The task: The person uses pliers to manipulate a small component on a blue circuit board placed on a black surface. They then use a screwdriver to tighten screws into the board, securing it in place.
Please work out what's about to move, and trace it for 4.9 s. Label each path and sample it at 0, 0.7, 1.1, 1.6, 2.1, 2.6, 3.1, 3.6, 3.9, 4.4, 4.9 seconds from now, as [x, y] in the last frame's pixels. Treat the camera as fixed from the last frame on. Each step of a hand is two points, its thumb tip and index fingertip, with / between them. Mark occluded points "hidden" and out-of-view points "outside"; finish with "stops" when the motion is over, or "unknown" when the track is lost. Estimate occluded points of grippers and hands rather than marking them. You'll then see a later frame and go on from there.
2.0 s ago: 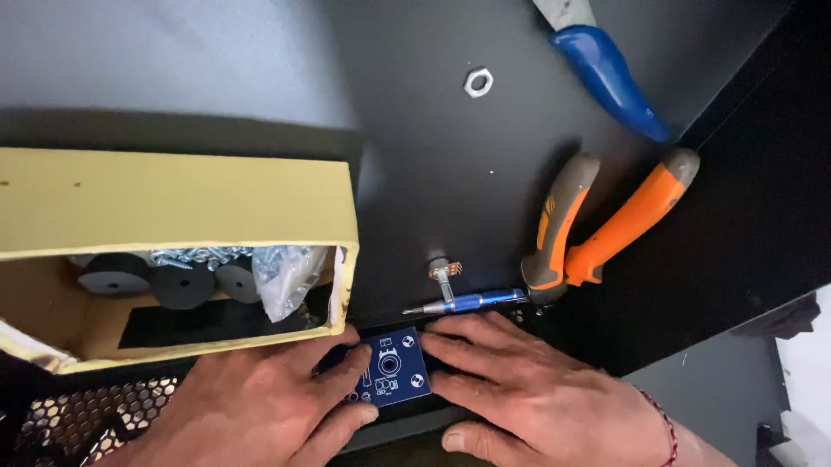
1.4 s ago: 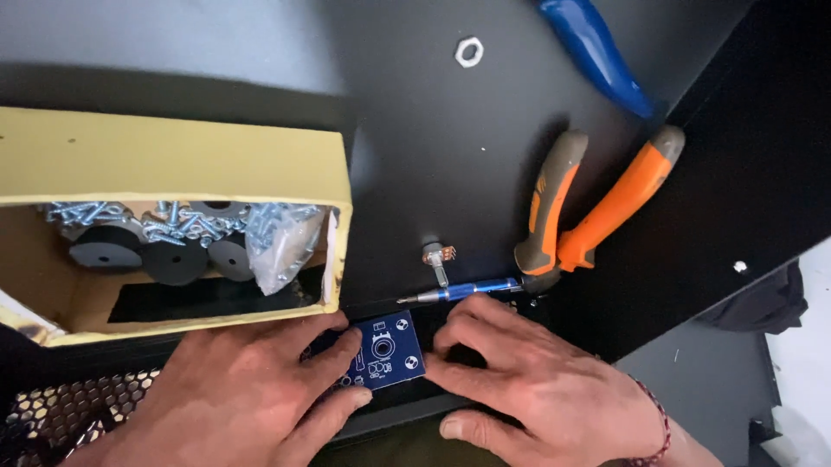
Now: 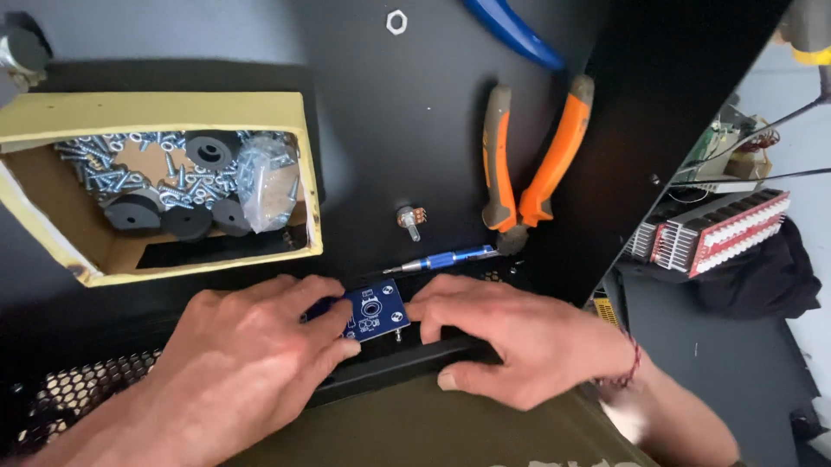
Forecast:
blue circuit board: [370, 311] [381, 314] [378, 315] [381, 314] [379, 301] [376, 318] [375, 320] [369, 307] [359, 297] [355, 321] [261, 372]
orange-handled cutting pliers: [527, 171] [527, 171] [527, 171] [527, 171] [527, 171] [525, 142] [554, 290] [507, 272] [501, 273] [507, 295] [600, 275]
left hand: [352, 344]/[335, 313] [347, 356]/[365, 312] [347, 356]/[363, 315] [356, 351]/[358, 310] [354, 345]/[366, 305] [352, 356]/[353, 321] [353, 360]/[353, 317] [345, 348]/[347, 308] [335, 341]/[330, 298] [334, 357]/[310, 342] [127, 396]/[169, 389]
right hand: [445, 377]/[431, 348] [456, 369]/[440, 353] [437, 290]/[423, 286] [481, 285]/[467, 286] [523, 208]/[531, 198] [480, 171]/[512, 113] [581, 251]/[575, 256] [513, 310]/[464, 216] [506, 298]/[441, 211] [520, 325]/[444, 219] [639, 300]/[606, 265]

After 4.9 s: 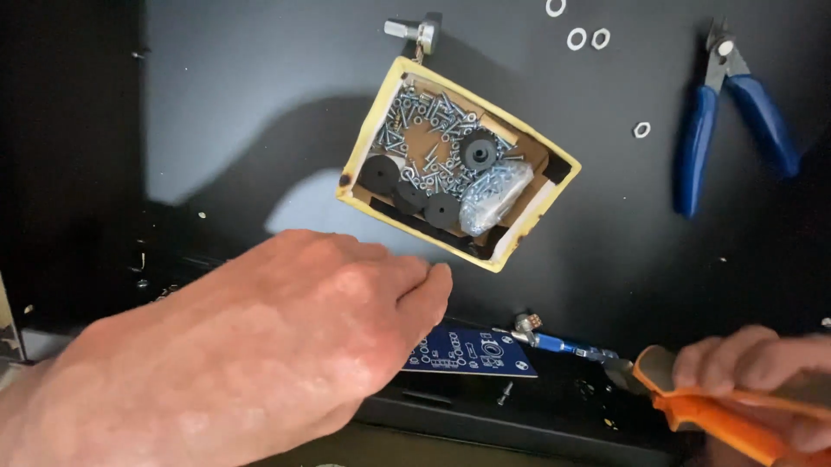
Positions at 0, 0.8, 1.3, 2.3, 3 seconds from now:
blue circuit board: [461, 352] [479, 337] [472, 333] [471, 346] [476, 337]
orange-handled cutting pliers: [714, 405] [584, 434] [584, 399] [532, 444] [481, 442]
left hand: [340, 325]/[376, 335] [413, 368]/[419, 361] [394, 373]/[380, 387] [369, 365]/[364, 378] [406, 379]/[382, 385]
right hand: [781, 430]/[751, 386] outside [590, 455]/[560, 417] [488, 456]/[512, 461] [493, 444]/[460, 461]

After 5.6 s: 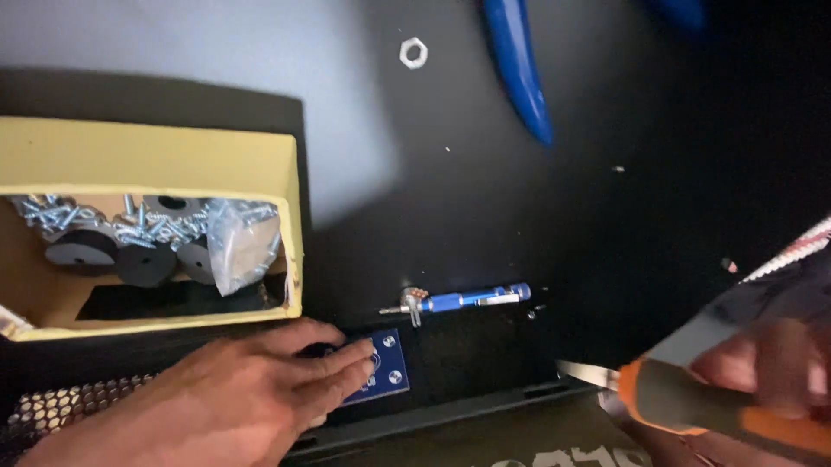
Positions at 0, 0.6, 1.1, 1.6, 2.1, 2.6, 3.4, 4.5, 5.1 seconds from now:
blue circuit board: [379, 367] [373, 392] [370, 420] [368, 431] [370, 438] [369, 442] [348, 399] [334, 400] [341, 381]
left hand: [311, 426]/[362, 369] [319, 439]/[370, 401] [314, 462]/[368, 440] [323, 459]/outside [299, 456]/outside [295, 464]/outside [287, 458]/outside [271, 443]/[248, 466] [266, 431]/[270, 451]

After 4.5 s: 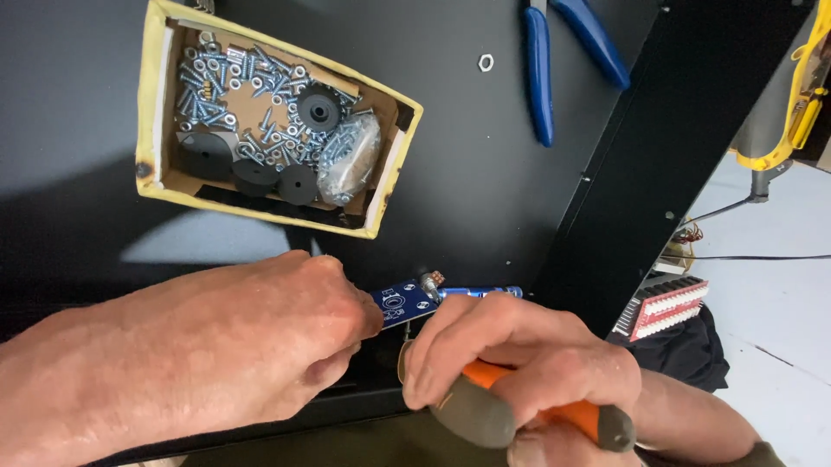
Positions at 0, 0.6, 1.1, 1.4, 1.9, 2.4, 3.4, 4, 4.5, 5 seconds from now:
blue circuit board: [400, 304] [398, 302] [402, 299] [403, 299] [403, 297] [403, 301] [402, 323] [394, 333] [394, 334] [387, 334]
orange-handled cutting pliers: [506, 400] [544, 282] [516, 266] [511, 258] [512, 262] [519, 259] [645, 271] [674, 316] [662, 284] [653, 284]
left hand: [339, 345]/[314, 367] [329, 340]/[326, 365] [317, 343]/[343, 344] [317, 344]/[350, 335] [315, 342]/[350, 333] [313, 345]/[348, 336] [311, 375]/[372, 332] [317, 402]/[388, 326] [320, 375]/[383, 332] [302, 373]/[394, 341]
right hand: [499, 439]/[489, 432] [633, 270]/[594, 205] [583, 219]/[544, 187] [568, 215]/[530, 180] [557, 235]/[545, 208] [566, 253]/[549, 228] [729, 299]/[722, 202] [779, 336]/[792, 263] [751, 301]/[762, 238] [730, 300]/[739, 236]

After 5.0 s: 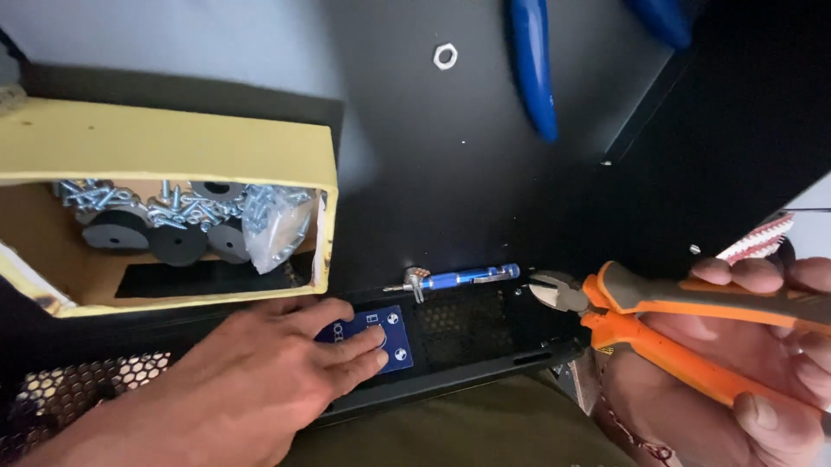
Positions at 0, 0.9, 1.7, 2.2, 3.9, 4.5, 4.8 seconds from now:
blue circuit board: [377, 340] [358, 357] [315, 372] [301, 359] [321, 346] [347, 340] [351, 340]
orange-handled cutting pliers: [675, 327] [648, 328] [518, 89] [537, 102] stops
left hand: [291, 393]/[380, 355] [234, 408]/[344, 358] outside/[206, 409] [168, 436]/[217, 383] [190, 406]/[242, 359] [275, 399]/[302, 351] [295, 420]/[313, 358]
right hand: [762, 394]/[813, 307] [664, 404]/[705, 330] [397, 167]/[546, 132] [354, 377]/[339, 342] [455, 387]/[444, 349] [444, 381]/[499, 372] [444, 395]/[486, 364]

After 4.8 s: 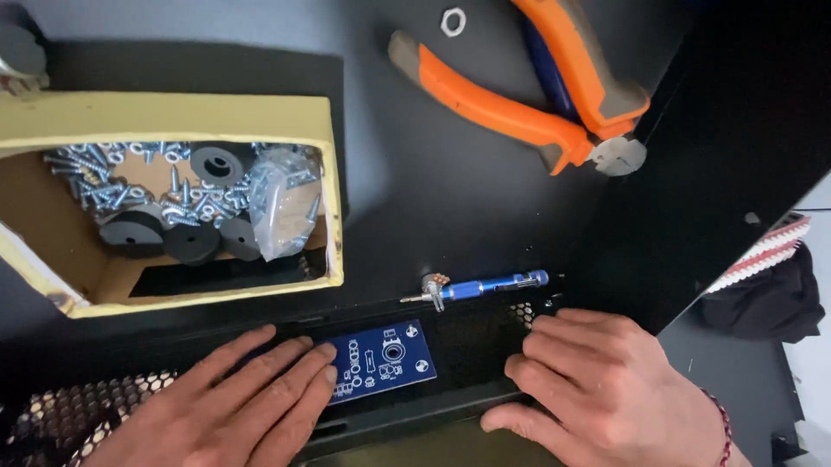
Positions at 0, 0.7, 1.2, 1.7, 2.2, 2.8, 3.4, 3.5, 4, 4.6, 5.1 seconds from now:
blue circuit board: [373, 362] [378, 360] [372, 365] [377, 363] [368, 366] [374, 359] [381, 357] [383, 358] [398, 362] [374, 365] [392, 359]
left hand: [315, 449]/[333, 381] outside/[334, 374] outside/[328, 382] outside/[336, 388] outside/[344, 397] outside/[363, 388] [303, 463]/[379, 395] outside/[381, 396] outside/[375, 376] [296, 431]/[325, 377] outside/[363, 361]
right hand: [474, 418]/[518, 381] [486, 415]/[480, 382] [477, 439]/[464, 396] [489, 424]/[447, 403] [489, 333]/[395, 395] [472, 336]/[396, 375] [480, 335]/[403, 372] [474, 343]/[397, 399] [483, 344]/[414, 359] [495, 330]/[435, 327] [481, 319]/[405, 340]

